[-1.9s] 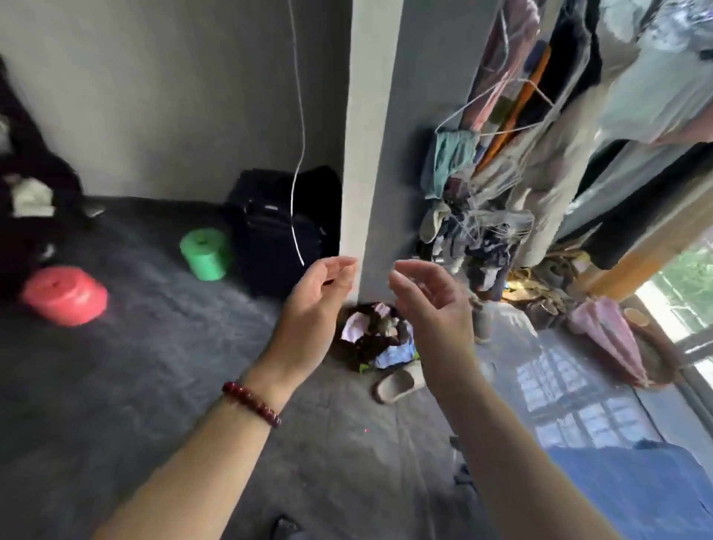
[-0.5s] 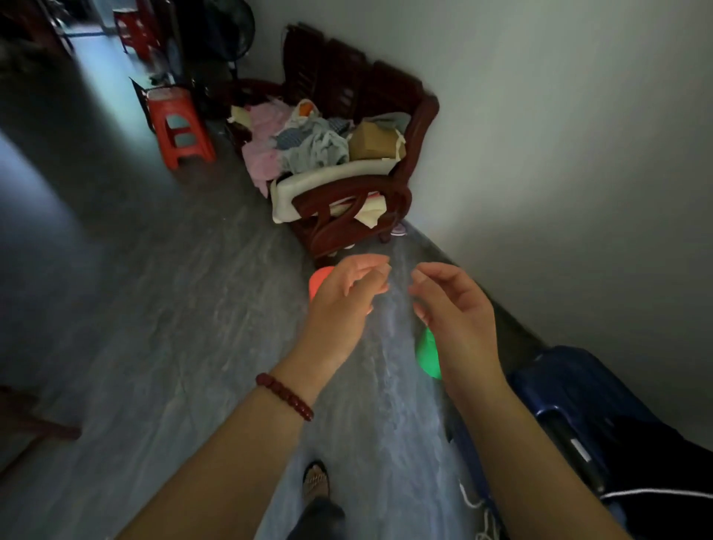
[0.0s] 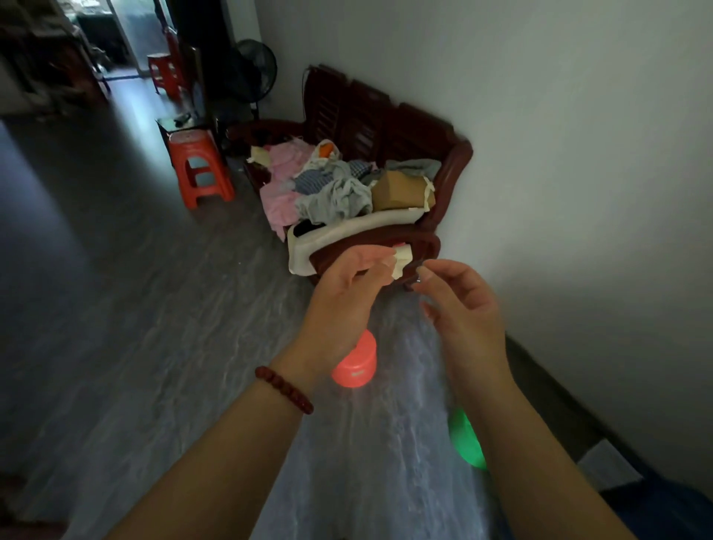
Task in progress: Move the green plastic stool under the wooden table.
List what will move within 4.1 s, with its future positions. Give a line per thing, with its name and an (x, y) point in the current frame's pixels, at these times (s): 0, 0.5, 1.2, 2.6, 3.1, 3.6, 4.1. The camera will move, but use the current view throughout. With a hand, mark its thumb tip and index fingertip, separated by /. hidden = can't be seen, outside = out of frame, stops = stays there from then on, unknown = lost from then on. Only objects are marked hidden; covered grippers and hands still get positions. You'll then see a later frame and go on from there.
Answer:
left hand: (388, 257)/(400, 252) (417, 186)/(425, 185) (507, 135)/(511, 134) (598, 297)/(609, 287) (546, 366)/(554, 362) (503, 403)/(509, 403) (489, 417)/(494, 418)
right hand: (421, 275)/(418, 265) (436, 203)/(432, 198) (512, 153)/(512, 149) (596, 299)/(603, 297) (553, 362)/(559, 359) (511, 407)/(513, 405) (487, 420)/(488, 421)

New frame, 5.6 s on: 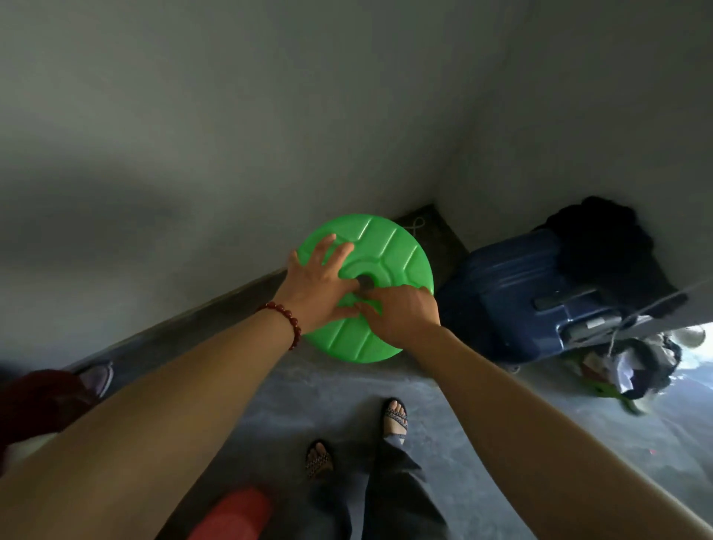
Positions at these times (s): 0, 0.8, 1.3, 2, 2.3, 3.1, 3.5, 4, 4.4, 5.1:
green round plastic stool: (364, 287) hidden hidden hidden hidden hidden hidden hidden hidden outside
left hand: (360, 309)/(356, 283) (683, 425)/(655, 379) outside outside outside outside outside outside outside outside
right hand: (358, 301)/(359, 290) (690, 398)/(663, 392) outside outside outside outside outside outside outside outside

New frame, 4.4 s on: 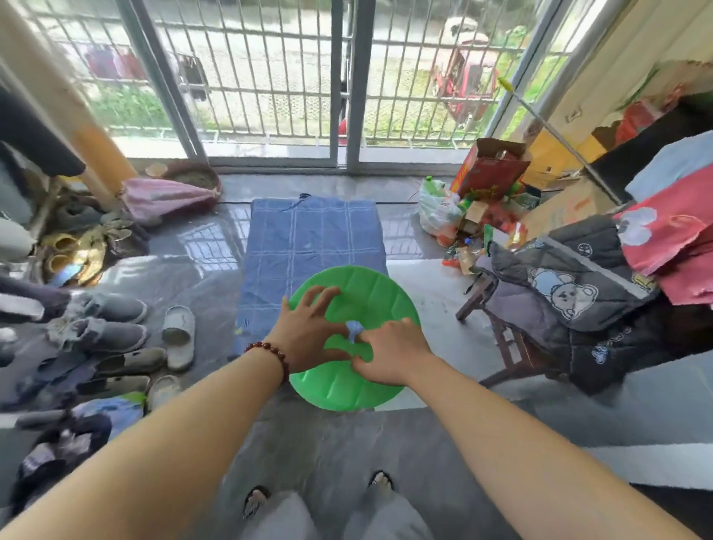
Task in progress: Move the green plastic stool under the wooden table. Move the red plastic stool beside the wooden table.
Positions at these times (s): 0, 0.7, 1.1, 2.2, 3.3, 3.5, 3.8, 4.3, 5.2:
green round plastic stool: (353, 336) (312, 372) (308, 399) (319, 409) stops
left hand: (349, 357)/(346, 335) (313, 390)/(309, 372) (308, 415)/(305, 399) (320, 418)/(317, 407) (308, 413)/(303, 396) (306, 409)/(299, 393) (303, 409)/(294, 395) (283, 405)/(266, 385) (169, 495)/(134, 475)
right hand: (348, 355)/(352, 335) (314, 390)/(311, 372) (309, 414)/(307, 399) (320, 418)/(320, 407) (314, 411)/(314, 400) (309, 409)/(309, 397) (306, 412)/(307, 401) (291, 411)/(292, 402) (161, 480)/(151, 454)

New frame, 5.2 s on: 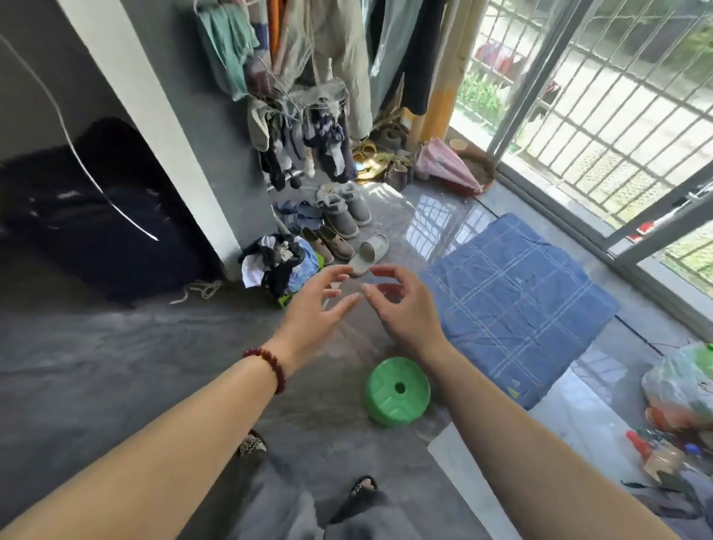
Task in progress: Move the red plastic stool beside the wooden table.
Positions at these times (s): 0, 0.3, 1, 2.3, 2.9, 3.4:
left hand: (359, 296)/(357, 269) (217, 280)/(216, 254) outside outside outside outside
right hand: (363, 286)/(369, 270) (226, 273)/(226, 264) outside outside outside outside

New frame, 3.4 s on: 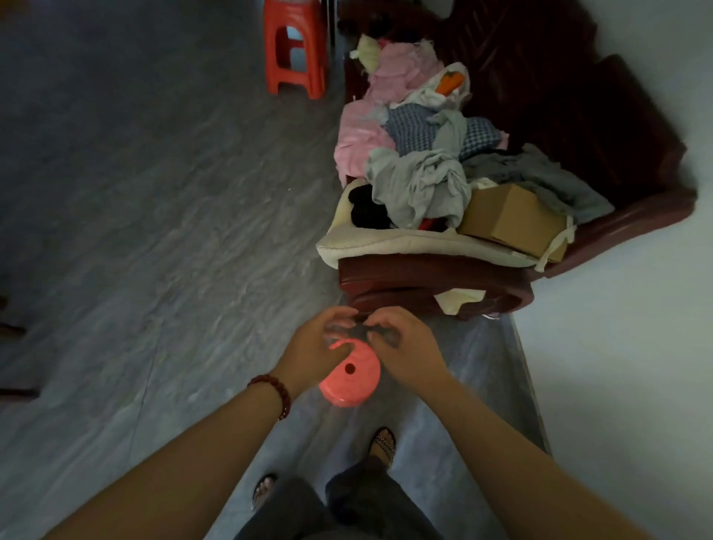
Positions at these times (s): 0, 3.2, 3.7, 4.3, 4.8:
red round plastic stool: (350, 373) (343, 361) (308, 349) (255, 315) (182, 312)
right hand: (373, 333)/(368, 326) (339, 369)/(343, 356) (307, 354)/(307, 347) (233, 332)/(239, 319) (161, 338)/(155, 318)

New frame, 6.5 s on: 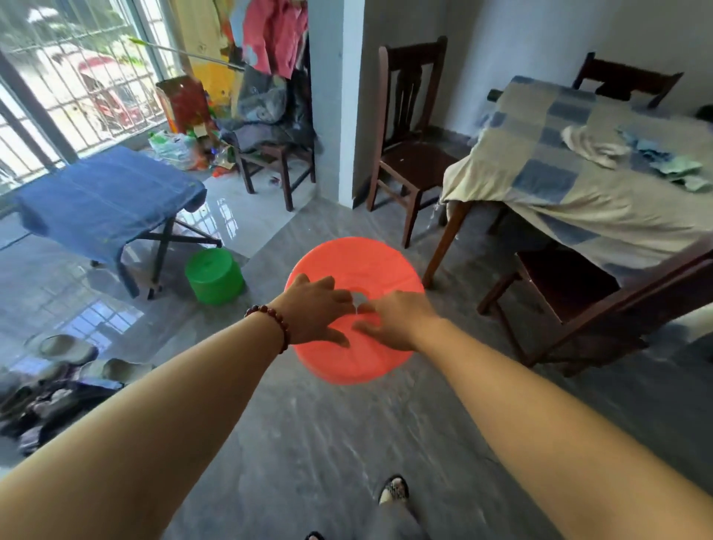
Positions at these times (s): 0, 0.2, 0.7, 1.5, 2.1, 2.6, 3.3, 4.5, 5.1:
red round plastic stool: (355, 308) (329, 275) (325, 173) (258, 97) (239, 62) (194, 44) (138, 26) (23, 16) outside
left hand: (351, 342)/(359, 306) (328, 304)/(333, 273) (328, 191)/(326, 174) (258, 110)/(260, 100) (242, 73)/(241, 66) (198, 51)/(196, 47) (146, 34)/(140, 30) (35, 21)/(24, 18) (3, 25)/outside
right hand: (353, 325)/(356, 312) (329, 287)/(330, 277) (326, 180)/(325, 178) (259, 101)/(260, 105) (242, 63)/(241, 67) (196, 47)/(196, 52) (141, 24)/(139, 29) (29, 15)/(23, 21) outside

